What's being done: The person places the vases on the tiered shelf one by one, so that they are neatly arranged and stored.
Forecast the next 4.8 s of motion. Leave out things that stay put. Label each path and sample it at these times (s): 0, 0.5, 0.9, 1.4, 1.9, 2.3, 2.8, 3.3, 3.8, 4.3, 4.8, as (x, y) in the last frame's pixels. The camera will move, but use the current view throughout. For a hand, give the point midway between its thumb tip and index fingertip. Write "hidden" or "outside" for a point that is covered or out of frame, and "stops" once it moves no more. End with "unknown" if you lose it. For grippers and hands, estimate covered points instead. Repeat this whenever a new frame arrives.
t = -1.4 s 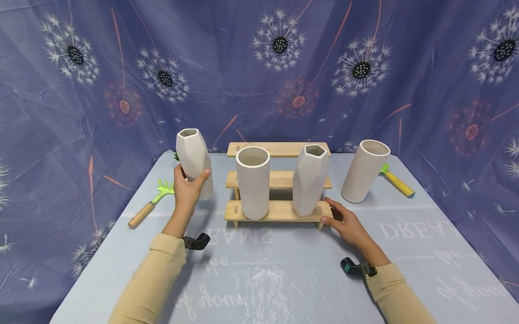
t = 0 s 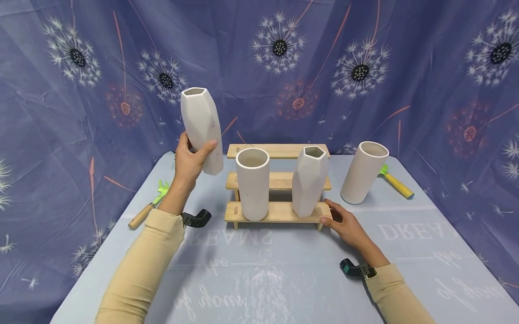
white faceted vase: (203, 130) (210, 119) (218, 114) (228, 112) (235, 112) (239, 113) (244, 113) (246, 114) stops
left hand: (205, 133) (212, 124) (220, 119) (230, 116) (236, 117) (240, 118) (244, 118) stops

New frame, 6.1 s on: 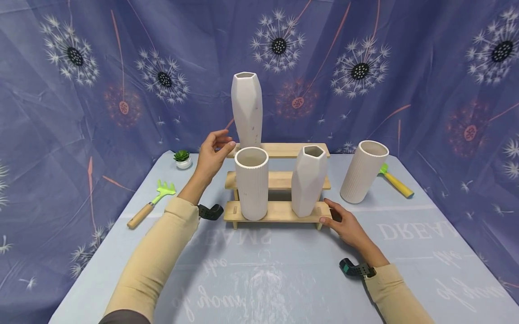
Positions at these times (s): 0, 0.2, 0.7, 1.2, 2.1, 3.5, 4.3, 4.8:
left hand: (230, 136) (226, 141) (218, 155) (214, 172) (223, 198) (233, 208) stops
right hand: (324, 211) (324, 210) (324, 210) (325, 210) (325, 210) (324, 210) (326, 209) (343, 206)

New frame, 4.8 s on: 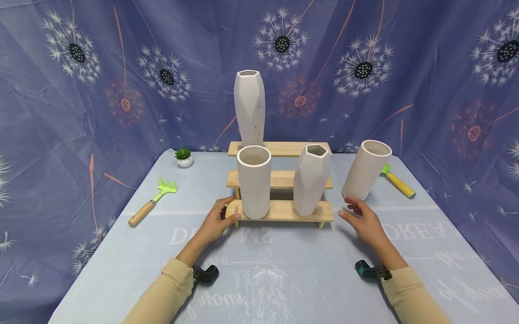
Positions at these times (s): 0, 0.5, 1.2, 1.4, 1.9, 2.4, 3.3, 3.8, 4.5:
right hand: (346, 205) (362, 201) (370, 192) (370, 189) (368, 185) (366, 184) (365, 182) (365, 182) (367, 179)

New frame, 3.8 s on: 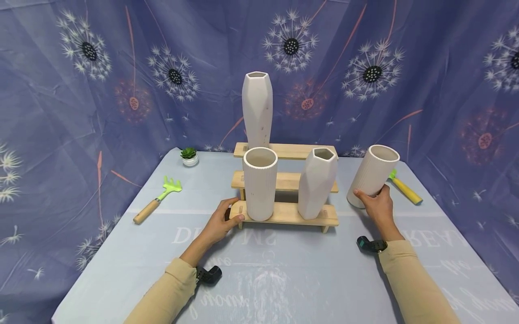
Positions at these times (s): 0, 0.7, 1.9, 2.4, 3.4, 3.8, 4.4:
white ribbed cylindrical vase: (372, 177) (375, 173) (378, 151) (374, 137) (359, 120) (351, 117) (340, 117)
right hand: (371, 187) (374, 184) (375, 163) (370, 151) (351, 134) (344, 132) (334, 130)

